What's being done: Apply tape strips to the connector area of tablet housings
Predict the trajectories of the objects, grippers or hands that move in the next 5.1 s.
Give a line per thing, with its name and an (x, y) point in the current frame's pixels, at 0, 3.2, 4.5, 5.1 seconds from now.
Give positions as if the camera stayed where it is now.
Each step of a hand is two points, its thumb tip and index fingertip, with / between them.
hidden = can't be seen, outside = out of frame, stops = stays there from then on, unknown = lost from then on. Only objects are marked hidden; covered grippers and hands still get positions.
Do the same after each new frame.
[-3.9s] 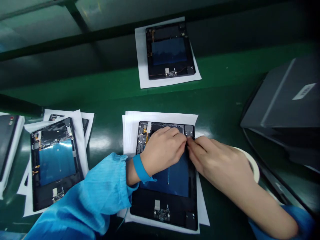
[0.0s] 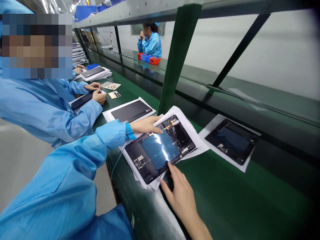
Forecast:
black tablet housing on white paper: (160, 148) (169, 141) stops
black tablet housing on white paper: (233, 141) outside outside outside
small white tape strip: hidden hidden (245, 203) (238, 204)
left hand: (161, 134)/(164, 128) outside (238, 218)/(242, 208) (237, 221)/(236, 209)

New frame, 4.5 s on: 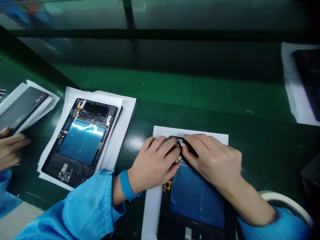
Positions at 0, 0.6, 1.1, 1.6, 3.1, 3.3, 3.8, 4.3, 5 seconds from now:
black tweezers: (190, 148) hidden hidden hidden hidden (256, 189) (249, 181) (245, 190) (246, 190)
small white tape strip: (182, 143) (177, 148) hidden hidden hidden hidden hidden hidden (180, 142)
left hand: (179, 164)/(180, 149) (179, 168)/(177, 154) (177, 161)/(181, 145) (181, 156)/(191, 142) (176, 158)/(183, 147) (177, 157)/(184, 146) (178, 157)/(186, 146) (205, 179)/(200, 165) (213, 175)/(204, 172)
right hand: (186, 143)/(185, 137) (182, 149)/(181, 145) (186, 157)/(180, 144) outside (310, 212)/(316, 213) (245, 180)/(241, 176) (242, 175)/(234, 165) (234, 186)/(226, 175) (234, 184)/(227, 177)

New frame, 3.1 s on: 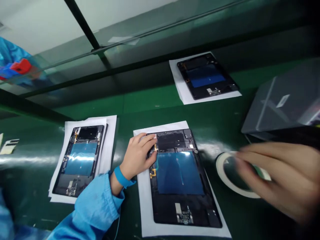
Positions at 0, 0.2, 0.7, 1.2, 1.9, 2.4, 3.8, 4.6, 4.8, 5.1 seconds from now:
left hand: (154, 151)/(158, 142) (155, 151)/(158, 141) (154, 150)/(158, 140) (175, 160)/(171, 151) (181, 155)/(178, 156) (180, 154)/(178, 155) (180, 153)/(177, 154) (182, 154)/(179, 155) stops
right hand: (229, 156)/(228, 154) (196, 150)/(192, 148) (196, 148)/(191, 143) (192, 157)/(187, 152) (193, 156)/(188, 153) (192, 156)/(188, 153) (192, 155)/(188, 152) (194, 155)/(189, 152) stops

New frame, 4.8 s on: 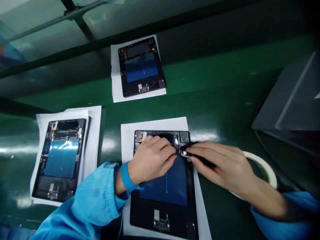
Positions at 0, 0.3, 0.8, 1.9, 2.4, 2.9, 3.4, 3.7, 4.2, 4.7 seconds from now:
black tweezers: (201, 160) (201, 159) (196, 156) (195, 155) (195, 157) hidden hidden hidden hidden hidden
small white tape strip: (185, 153) (185, 154) (186, 146) (184, 146) (183, 147) hidden hidden hidden hidden hidden
left hand: (177, 155)/(173, 154) (177, 156)/(172, 155) (176, 156)/(171, 155) (176, 157)/(171, 156) (176, 157)/(171, 156) (174, 154)/(171, 153) (181, 154)/(177, 153) (181, 157)/(178, 154) (182, 161)/(177, 159) (181, 160)/(178, 156)
right hand: (193, 156)/(187, 153) (193, 156)/(188, 154) (190, 152)/(188, 148) (189, 151)/(188, 147) (186, 151)/(185, 149) (188, 150)/(184, 148) (189, 153)/(184, 147) (190, 158)/(185, 149) (188, 164)/(184, 154) (189, 169)/(182, 156)

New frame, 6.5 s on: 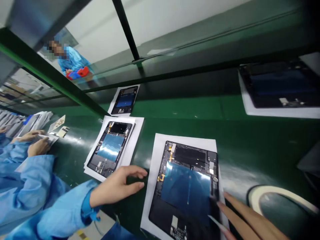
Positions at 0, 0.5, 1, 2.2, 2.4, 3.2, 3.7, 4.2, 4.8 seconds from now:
black tablet housing on white paper: (125, 101) (122, 102) (127, 97) (194, 198) stops
black tweezers: hidden hidden (206, 199) (182, 153) (182, 153) (278, 182) outside outside (237, 183)
small white tape strip: hidden hidden hidden hidden hidden outside outside (304, 185) (221, 171)
left hand: (143, 180)/(146, 171) (121, 117)/(119, 114) (124, 108)/(126, 107) (176, 169)/(175, 155) (176, 167)/(176, 155) (173, 162)/(175, 149) (176, 158)/(178, 146) (181, 166)/(181, 154) (213, 169)/(209, 170)

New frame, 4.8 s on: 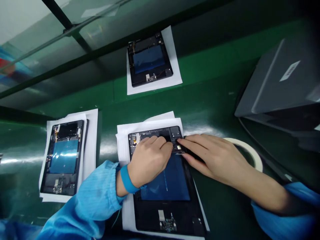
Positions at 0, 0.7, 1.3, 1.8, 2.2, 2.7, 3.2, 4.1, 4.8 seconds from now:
black tweezers: (191, 154) (191, 154) (186, 155) (183, 159) (183, 157) (184, 160) (184, 161) (186, 145) (186, 147)
small white tape strip: (179, 147) (180, 148) (177, 155) (176, 157) (176, 157) (176, 158) (176, 159) (178, 139) hidden
right hand: (186, 152)/(180, 142) (185, 153)/(180, 142) (183, 154)/(179, 142) (182, 156)/(179, 144) (181, 157)/(178, 145) (182, 158)/(177, 148) (183, 160)/(178, 151) (182, 141)/(181, 137) (181, 141)/(179, 140)

